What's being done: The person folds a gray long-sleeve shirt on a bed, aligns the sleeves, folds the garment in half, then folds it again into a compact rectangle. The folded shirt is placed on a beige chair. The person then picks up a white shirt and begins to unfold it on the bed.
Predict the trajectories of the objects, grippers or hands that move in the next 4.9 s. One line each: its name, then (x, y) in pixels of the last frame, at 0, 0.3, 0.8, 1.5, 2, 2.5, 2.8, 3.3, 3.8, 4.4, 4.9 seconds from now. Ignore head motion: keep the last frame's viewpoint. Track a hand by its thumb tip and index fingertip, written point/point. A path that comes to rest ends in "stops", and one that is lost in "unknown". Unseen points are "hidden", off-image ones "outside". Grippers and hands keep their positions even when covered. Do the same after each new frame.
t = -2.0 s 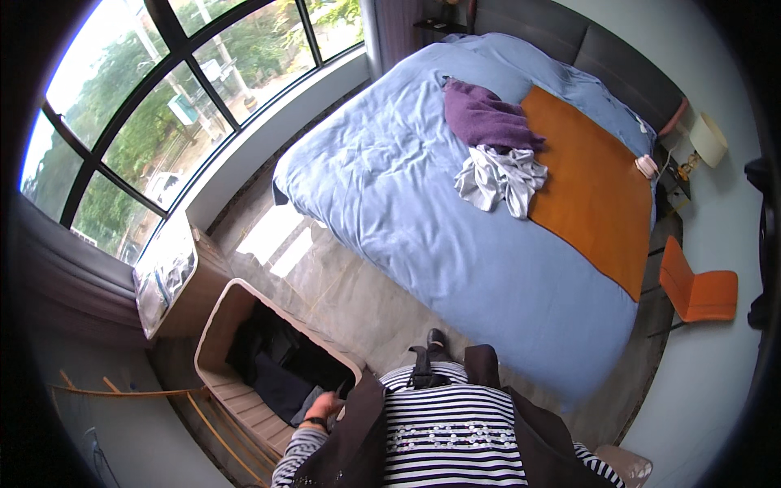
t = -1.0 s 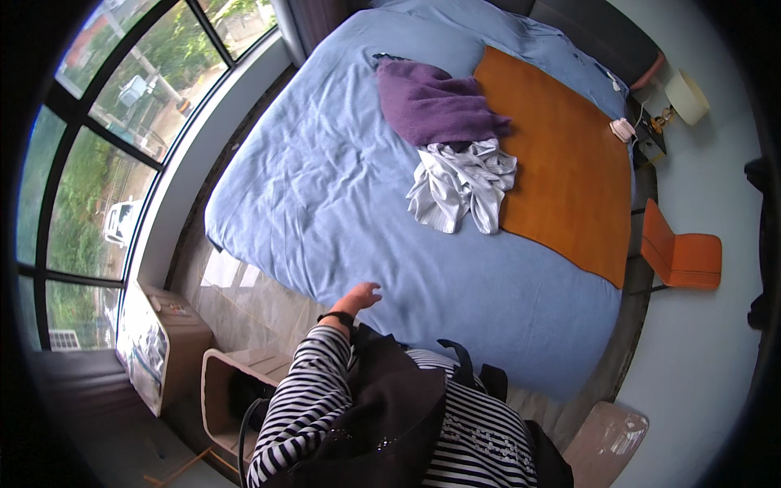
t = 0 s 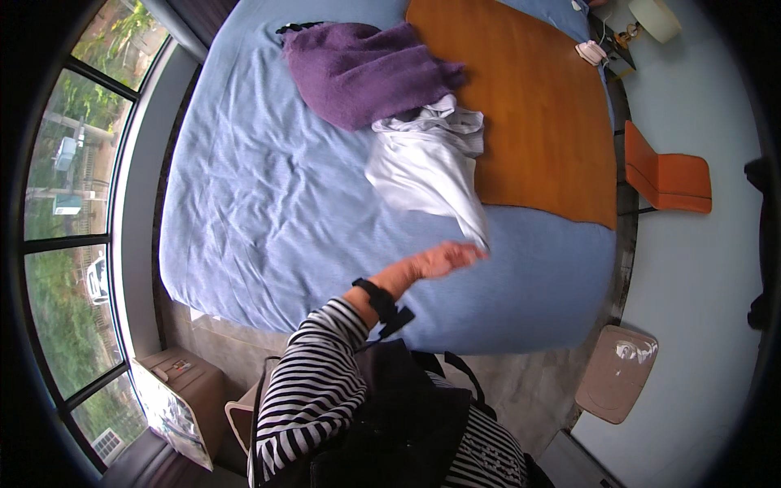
white striped shirt: (427, 166) (442, 231) (430, 284) (493, 322) (523, 347) (430, 317) (416, 315) (415, 317) (461, 328) (488, 354) (359, 333)
left hand: (469, 260)/(482, 258) (469, 396)/(484, 402) (414, 317)/(419, 316) (432, 284)/(409, 260) (390, 224)/(396, 223) (298, 336)/(306, 334) (304, 344)/(316, 343) (312, 343)/(325, 341) (479, 386)/(477, 374) (428, 412)/(435, 396) (213, 311)/(211, 300)
right hand: (493, 417)/(489, 416) (516, 324)/(503, 316) (484, 383)/(467, 384) (605, 457)/(603, 461) (660, 418)/(657, 416) (587, 362)/(583, 363) (580, 352)/(577, 354) (578, 352)/(574, 352) (516, 356)/(505, 337) (522, 394)/(525, 377) (487, 279)/(477, 261)

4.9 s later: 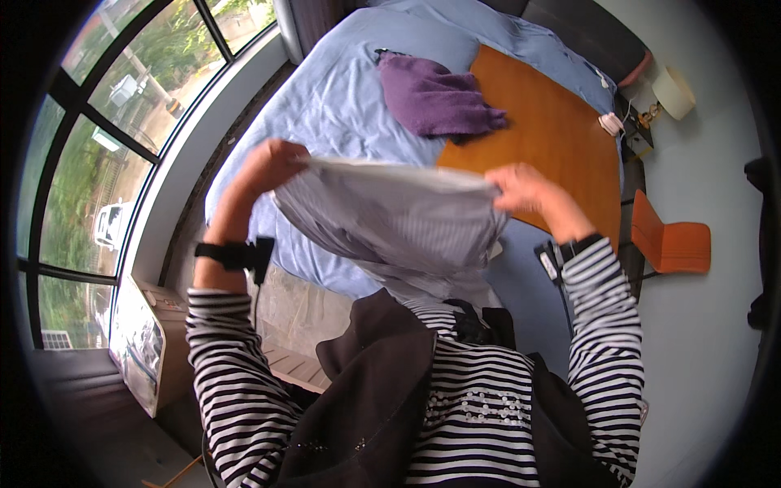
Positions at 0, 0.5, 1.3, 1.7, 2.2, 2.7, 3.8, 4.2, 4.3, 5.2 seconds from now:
white striped shirt: (397, 226) (260, 78) (369, 203) (389, 208) (404, 209) (414, 210) (441, 214) (435, 208) (427, 204) (434, 218)
left hand: (299, 163)/(301, 158) (68, 138)/(59, 124) (372, 284)/(371, 277) (407, 285)/(407, 275) (424, 296)/(427, 287) (428, 286)/(429, 267) (379, 262)/(386, 254) (294, 241)/(295, 230) (268, 236)/(270, 224) (317, 215)/(320, 205)
right hand: (498, 198)/(492, 188) outside (498, 195)/(495, 190) (476, 248)/(469, 224) (472, 291)/(462, 282) (489, 283)/(486, 271) (590, 306)/(584, 287) (622, 319)/(621, 318) (605, 325)/(606, 325) (547, 351)/(547, 346)

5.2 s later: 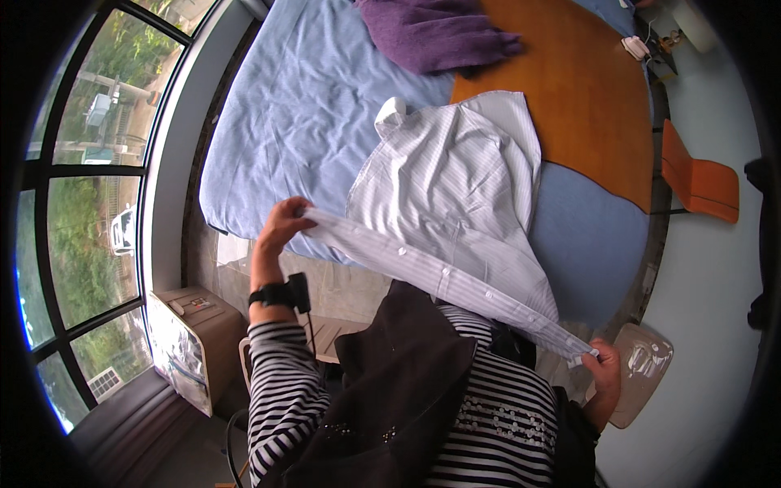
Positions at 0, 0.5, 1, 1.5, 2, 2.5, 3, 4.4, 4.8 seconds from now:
white striped shirt: (454, 213) (454, 194) (455, 195) (452, 196) (436, 198) (387, 231) (320, 249) (290, 114) (288, 140)
left hand: (312, 224)/(312, 210) (374, 172)/(369, 159) (381, 164)/(371, 157) (370, 158)/(366, 154) (297, 157)/(303, 156) (204, 258)/(202, 250) (130, 298)/(133, 288) (86, 157)/(90, 150) (124, 151)/(124, 153)
right hand: (581, 358)/(582, 352) (543, 323)/(539, 323) (529, 312)/(527, 313) (532, 307)/(531, 306) (518, 285)/(529, 275) (495, 275)/(512, 276) (464, 230)/(453, 233) unknown

